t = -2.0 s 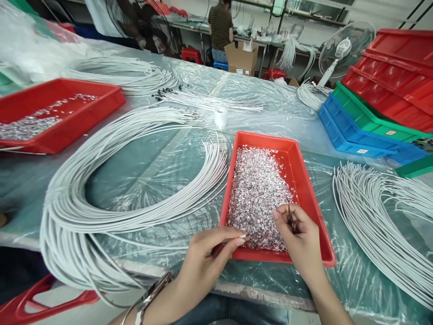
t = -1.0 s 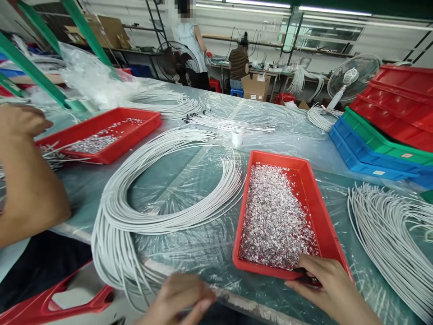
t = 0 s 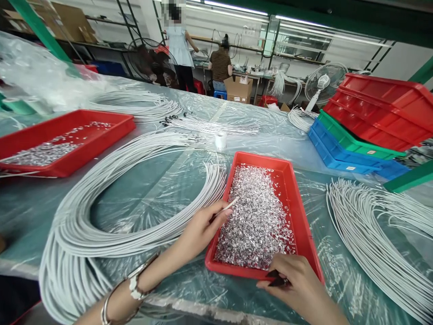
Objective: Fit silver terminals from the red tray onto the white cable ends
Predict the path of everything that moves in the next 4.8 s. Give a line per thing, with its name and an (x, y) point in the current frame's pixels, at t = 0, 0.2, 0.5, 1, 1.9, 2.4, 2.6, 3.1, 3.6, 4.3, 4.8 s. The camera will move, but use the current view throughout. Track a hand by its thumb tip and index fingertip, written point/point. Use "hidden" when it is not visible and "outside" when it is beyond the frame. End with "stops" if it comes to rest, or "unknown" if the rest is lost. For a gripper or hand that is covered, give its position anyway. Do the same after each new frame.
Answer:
small dark snips: (277, 279) (273, 282) (270, 245) (263, 244) (250, 245) (248, 245) (247, 244) (245, 242) (242, 243) (272, 243) (264, 250)
white cable: (227, 207) (232, 214) (170, 240) (164, 241) (162, 241) (163, 242) (165, 241) stops
left hand: (230, 210)/(230, 219) (230, 217)/(231, 231) (230, 229)/(239, 228) (233, 234)/(240, 250) (238, 240)/(242, 246) (237, 241)/(241, 245) (237, 241)/(241, 244) (234, 243)/(237, 246) (231, 243)/(235, 243) (233, 246)/(240, 243) (234, 246)/(244, 247)
right hand: (257, 279)/(275, 287) (253, 284)/(271, 290) (254, 250)/(256, 244) (247, 245)/(244, 242) (248, 256)/(244, 230) (245, 255)/(240, 229) (244, 253)/(238, 229) (242, 251)/(239, 229) (240, 255)/(237, 235) (253, 251)/(250, 231) (250, 255)/(241, 245)

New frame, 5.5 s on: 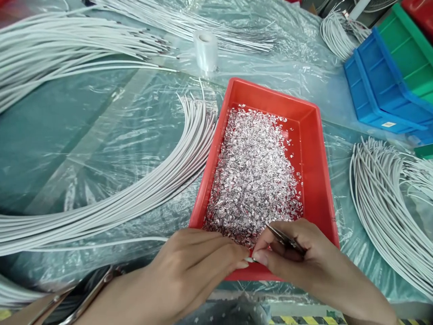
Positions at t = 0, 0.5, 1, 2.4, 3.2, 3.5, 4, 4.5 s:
small dark snips: (287, 240) (284, 245) (279, 245) (293, 267) (295, 268) (293, 266) (294, 271) (296, 279)
white cable: (112, 243) (127, 238) hidden (91, 260) (96, 259) (96, 258) (96, 257) (91, 259)
right hand: (254, 252)/(260, 274) (254, 257)/(269, 277) (249, 265)/(261, 275) (256, 244)/(253, 257) (256, 246)/(252, 263) (255, 246)/(252, 260) (255, 249)/(251, 263) (256, 254)/(253, 270)

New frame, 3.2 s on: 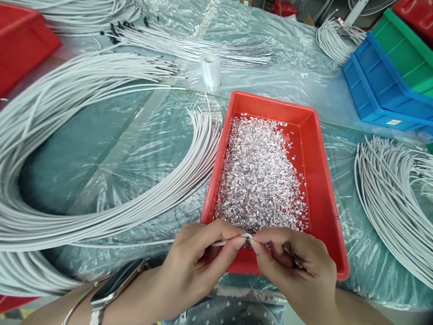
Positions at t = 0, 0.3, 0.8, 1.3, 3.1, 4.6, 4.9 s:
small dark snips: (293, 255) (292, 255) (292, 258) (294, 265) (320, 248) hidden (306, 250)
white cable: hidden hidden hidden hidden hidden (124, 288) (144, 282)
left hand: (235, 239)/(241, 249) (236, 242)/(245, 245) (234, 244)/(245, 240) (231, 245)/(248, 237) (180, 323)/(179, 322) (292, 203)/(294, 191) (298, 228)/(296, 238)
right hand: (258, 238)/(254, 251) (257, 239)/(255, 249) (257, 241)/(253, 250) (259, 246)/(255, 257) (292, 264)/(302, 258) unknown

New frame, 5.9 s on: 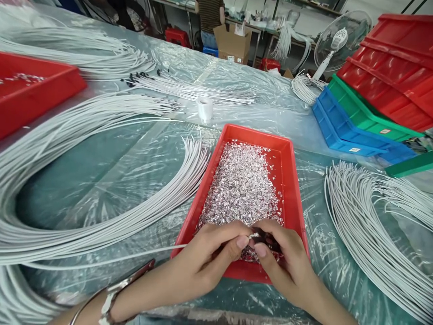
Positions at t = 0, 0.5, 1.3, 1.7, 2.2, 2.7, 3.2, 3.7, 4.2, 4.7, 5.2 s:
small dark snips: (266, 239) (266, 242) (266, 247) (269, 250) (274, 240) (288, 263) (283, 264) (278, 245) stops
white cable: (125, 257) (124, 259) (128, 258) (130, 258) (128, 258) (136, 255) (139, 257) (137, 265) (141, 264) (146, 262) (156, 257)
left hand: (247, 240)/(242, 260) (248, 242)/(249, 257) (243, 245)/(249, 252) (243, 246)/(251, 254) (245, 248)/(249, 261) (249, 252)/(252, 271) (248, 255)/(253, 271) (241, 249)/(254, 249) (242, 247)/(253, 250) (241, 251)/(255, 251) (246, 247)/(257, 253)
right hand: (253, 246)/(249, 236) (254, 250)/(250, 242) (251, 246)/(244, 245) (255, 250)/(247, 249) (263, 246)/(258, 236) (263, 260)/(255, 245) (266, 261)/(257, 250) (257, 245)/(257, 253) stops

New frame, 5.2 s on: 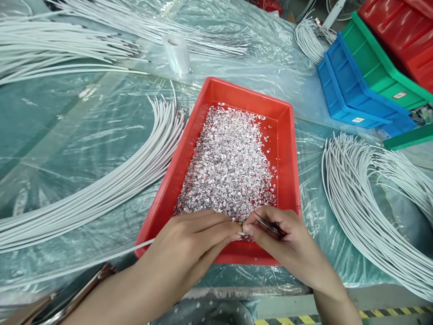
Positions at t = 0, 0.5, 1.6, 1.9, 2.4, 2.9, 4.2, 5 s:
small dark snips: (271, 227) (287, 236) (279, 242) (280, 241) (282, 242) (295, 211) (310, 187) (308, 189)
white cable: (95, 261) (61, 266) (66, 269) (62, 271) (62, 274) (38, 285) hidden hidden
left hand: (232, 233)/(246, 236) (239, 222)/(231, 252) (242, 229)/(239, 258) (240, 228)/(233, 259) (239, 225)/(236, 246) (233, 216)/(232, 246) outside (141, 203)/(142, 191)
right hand: (245, 225)/(246, 238) (250, 234)/(253, 224) (246, 238)/(247, 239) (247, 238)/(247, 237) (248, 238)/(247, 244) (273, 202)/(267, 197) (288, 186)/(285, 187) (289, 186)/(282, 188)

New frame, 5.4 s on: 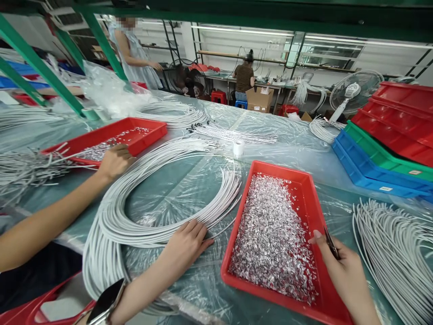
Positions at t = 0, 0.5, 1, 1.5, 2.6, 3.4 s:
small dark snips: (332, 244) (330, 243) (329, 243) (328, 242) (265, 250) (262, 250)
white cable: (222, 231) (236, 218) (187, 241) (182, 241) (189, 236) (191, 237)
left hand: (211, 238)/(203, 240) (228, 226)/(225, 241) (246, 230)/(248, 233) (244, 233)/(242, 242) (252, 245)/(253, 258) (250, 248)/(255, 256)
right hand: (314, 235)/(310, 242) (314, 235)/(311, 243) (313, 234)/(310, 244) (313, 234)/(312, 246) (264, 252)/(255, 252) (257, 250)/(251, 249)

